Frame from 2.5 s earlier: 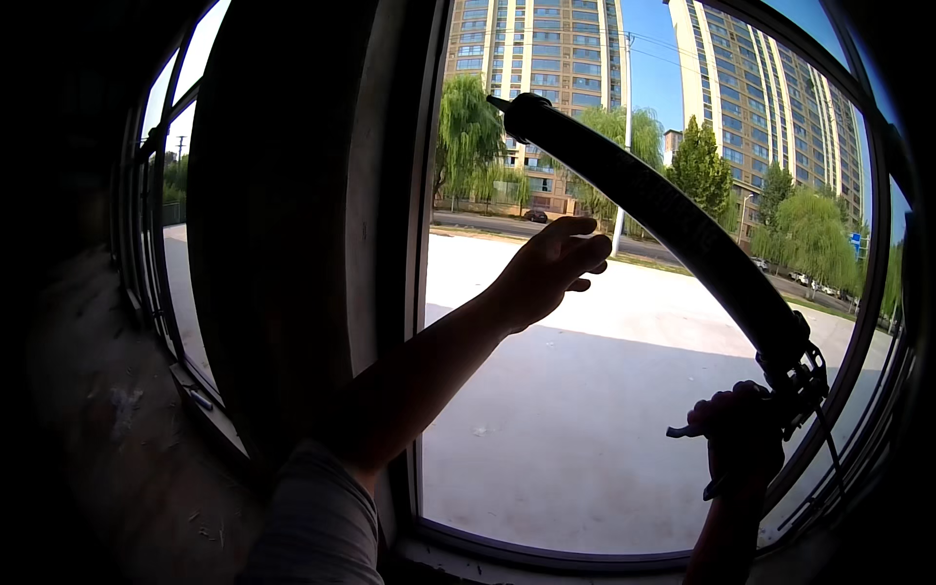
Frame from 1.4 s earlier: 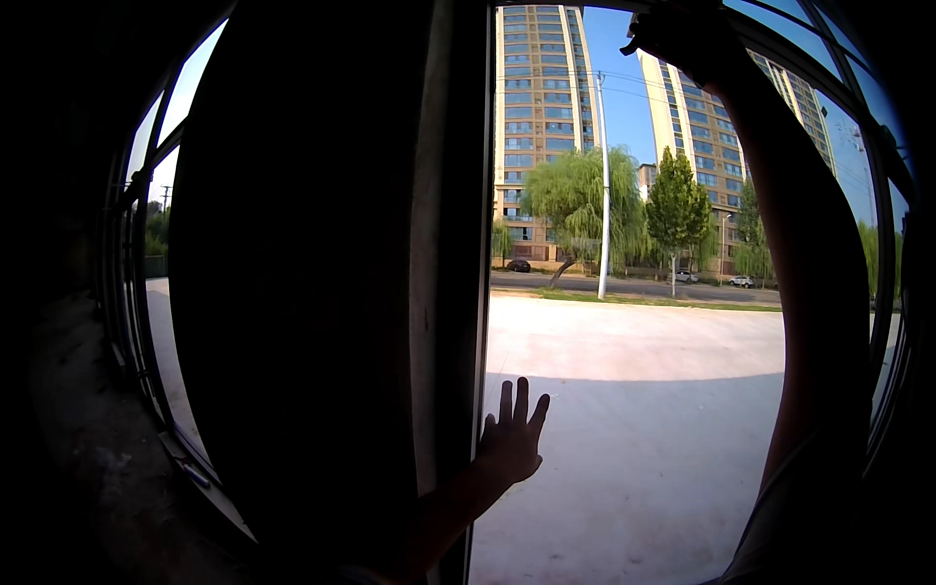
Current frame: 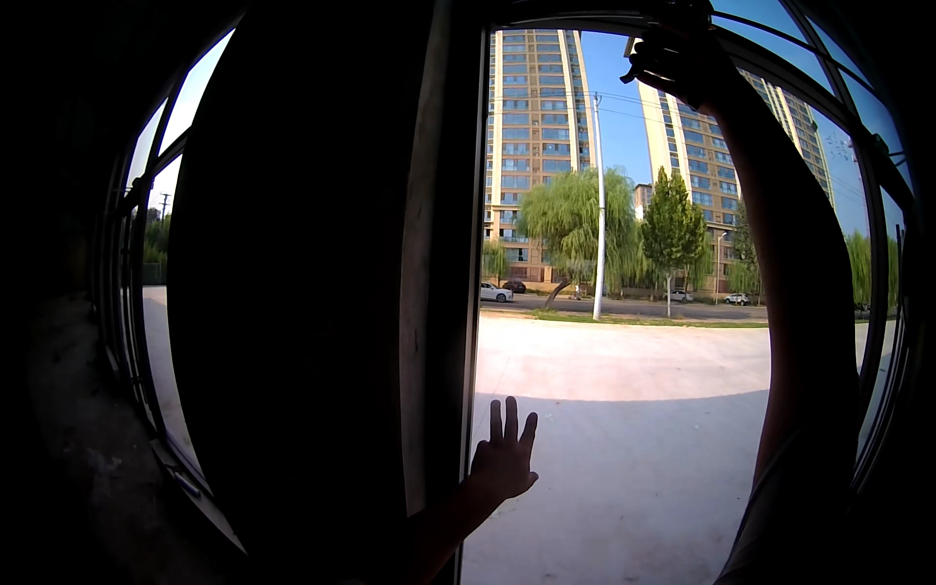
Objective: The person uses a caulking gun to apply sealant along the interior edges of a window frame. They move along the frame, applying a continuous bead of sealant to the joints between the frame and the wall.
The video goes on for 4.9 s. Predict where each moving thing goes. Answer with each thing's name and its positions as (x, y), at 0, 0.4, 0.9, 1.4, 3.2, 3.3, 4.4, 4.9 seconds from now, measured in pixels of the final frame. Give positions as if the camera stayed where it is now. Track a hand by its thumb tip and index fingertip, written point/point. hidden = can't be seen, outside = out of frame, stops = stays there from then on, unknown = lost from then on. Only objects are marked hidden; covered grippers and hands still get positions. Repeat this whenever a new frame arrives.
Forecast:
black caulking gun: (651, 12) (630, 19) (630, 56) (642, 88) (587, 558) (584, 567) outside outside
left hand: (537, 475)/(532, 416) (538, 474)/(532, 416) (540, 469)/(529, 411) (536, 467)/(522, 408) (567, 502)/(561, 503) (564, 512)/(558, 513) outside outside
right hand: (658, 18)/(649, 36) (679, 35)/(678, 61) (719, 89)/(735, 131) (731, 138)/(709, 151) outside outside unknown

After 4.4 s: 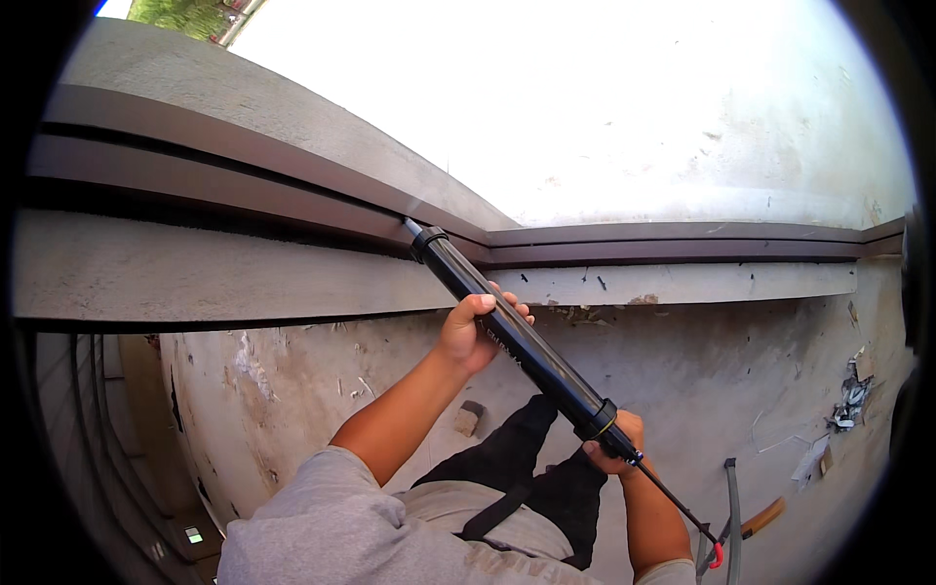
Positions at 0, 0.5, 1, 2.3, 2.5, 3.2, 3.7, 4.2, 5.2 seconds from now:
black caulking gun: (534, 355) (558, 345) (569, 336) (701, 345) (736, 343) (810, 343) (831, 342) (855, 336) (848, 343)
left hand: (489, 301)/(496, 286) (526, 295)/(534, 290) (543, 279)/(546, 289) (696, 305)/(700, 314) (731, 304)/(734, 313) (807, 311)/(805, 321) (826, 310)/(824, 319) (851, 309)/(849, 316) (856, 318)/(847, 314)
right hand: (586, 442)/(596, 431) (593, 417)/(605, 413) (594, 398)/(605, 394) (740, 411)/(753, 397) (771, 403)/(784, 394) (832, 408)/(842, 399) (853, 392)/(857, 376) (870, 387)/(874, 373) (840, 409)/(850, 379)

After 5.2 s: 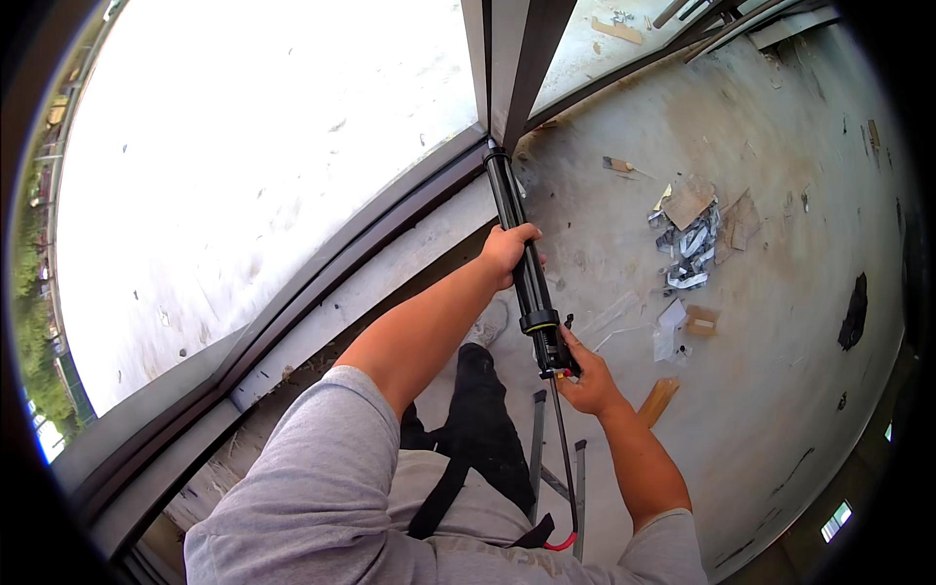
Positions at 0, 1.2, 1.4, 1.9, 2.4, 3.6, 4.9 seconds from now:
black caulking gun: (529, 281) (503, 274) (512, 284) (526, 294) (534, 295) (484, 299) (314, 413)
left hand: (539, 231)/(525, 232) (515, 239)/(506, 224) (528, 253)/(515, 239) (527, 248)/(525, 249) (540, 217)/(535, 224) (487, 224)/(488, 238) (285, 379)/(295, 377)
right hand: (555, 377)/(564, 325) (457, 342)/(466, 339) (464, 348)/(471, 337) (523, 374)/(501, 345) (488, 388)/(512, 354) (443, 398)/(454, 386) (360, 465)/(350, 473)

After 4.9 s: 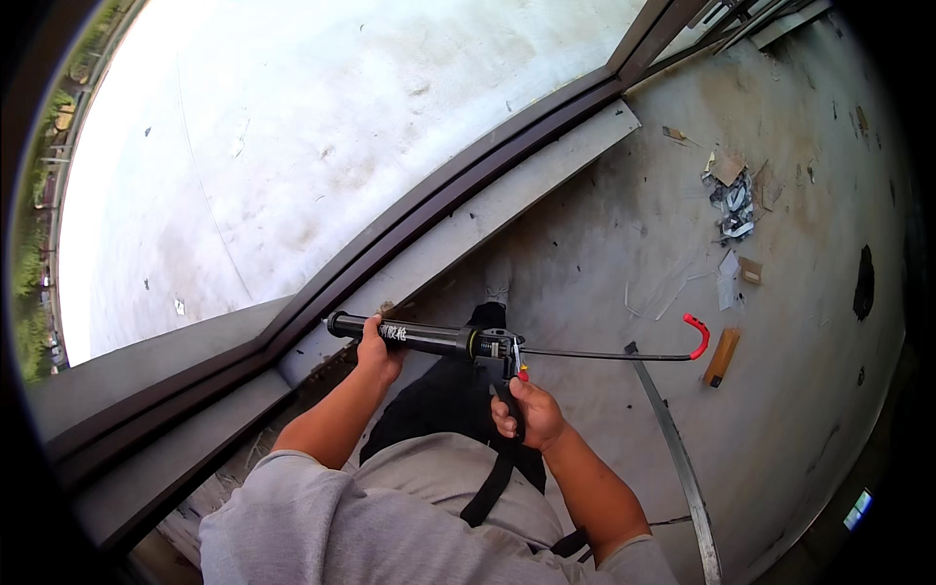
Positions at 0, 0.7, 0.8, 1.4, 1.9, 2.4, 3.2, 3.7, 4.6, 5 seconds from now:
black caulking gun: (436, 339) (506, 391) (503, 416) (577, 352) (692, 237) (686, 150) (671, 151) (546, 266) (261, 406) (254, 474)
left hand: (379, 313)/(389, 313) (446, 399)/(468, 374) (424, 404)/(464, 378) (463, 348)/(468, 345) (328, 343)/(328, 348) (397, 414)/(388, 405) (394, 402)/(388, 397) (403, 379)/(405, 375) (179, 529)/(163, 461) outside/(128, 524)
right hand: (524, 379)/(503, 402) (664, 471)/(608, 443) (685, 493)/(612, 464) (613, 455)/(612, 440) (688, 296)/(687, 315) (684, 181)/(686, 198) (675, 203)/(683, 216) (650, 322)/(652, 308) (733, 278)/(602, 334) (747, 363)/(666, 332)

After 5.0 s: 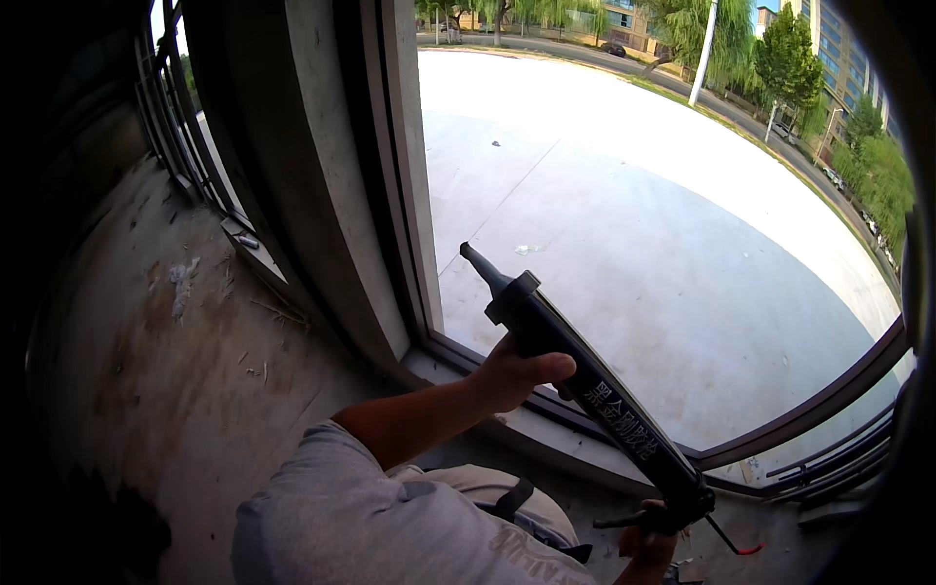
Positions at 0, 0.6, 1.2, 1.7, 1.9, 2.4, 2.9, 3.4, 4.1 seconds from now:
black caulking gun: (603, 395) (652, 254) hidden hidden hidden hidden hidden hidden hidden
left hand: (564, 357)/(566, 335) (582, 186)/(617, 150) (535, 87)/(512, 27) (562, 85)/(535, 27) (556, 79)/(537, 27) (542, 77)/(528, 30) (554, 89)/(523, 29) (527, 106)/(494, 35) (501, 108)/(471, 37)
right hand: (665, 525)/(648, 498) (696, 479)/(682, 453) outside unknown

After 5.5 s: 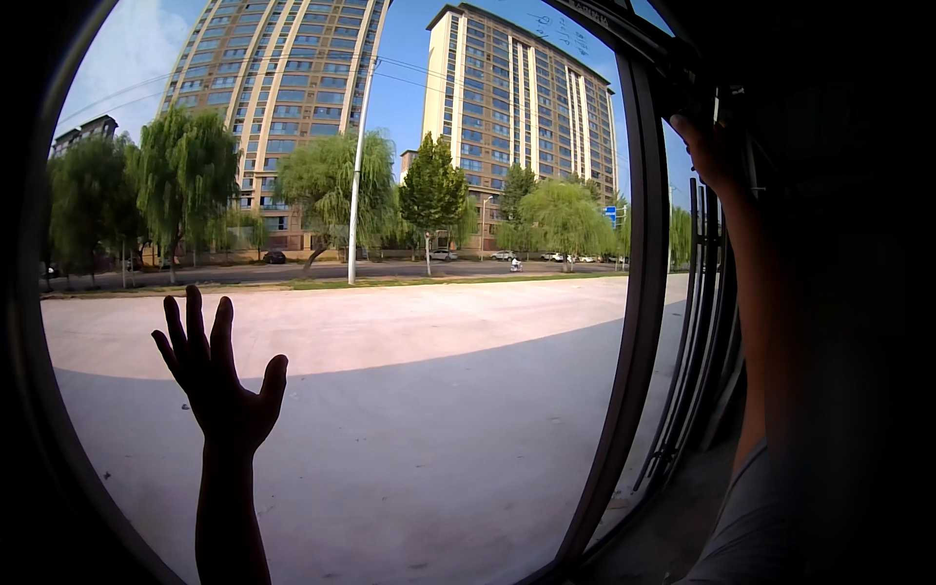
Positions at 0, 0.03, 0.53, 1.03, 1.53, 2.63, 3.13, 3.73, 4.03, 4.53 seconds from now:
black caulking gun: (632, 32) (634, 35) (646, 38) (665, 57) (668, 56) (676, 29) (695, 121) (710, 212) (716, 256) (695, 406)
left hand: (273, 350)/(224, 293) (270, 350)/(221, 294) (238, 348)/(195, 291) (222, 345)/(182, 292) (215, 346)/(178, 294) (245, 389)/(214, 335) (293, 454)/(284, 412) (287, 434)/(281, 408) (291, 440)/(284, 418) (264, 427)/(263, 405)
right hand: (672, 114)/(684, 134) (675, 116)/(685, 132) (685, 124)/(688, 122) (703, 133)/(713, 155) (696, 112)/(709, 134) (703, 22)/(711, 52) (745, 140)/(753, 168) (762, 249)/(755, 278) (757, 324)/(750, 337) (691, 501)/(687, 504)

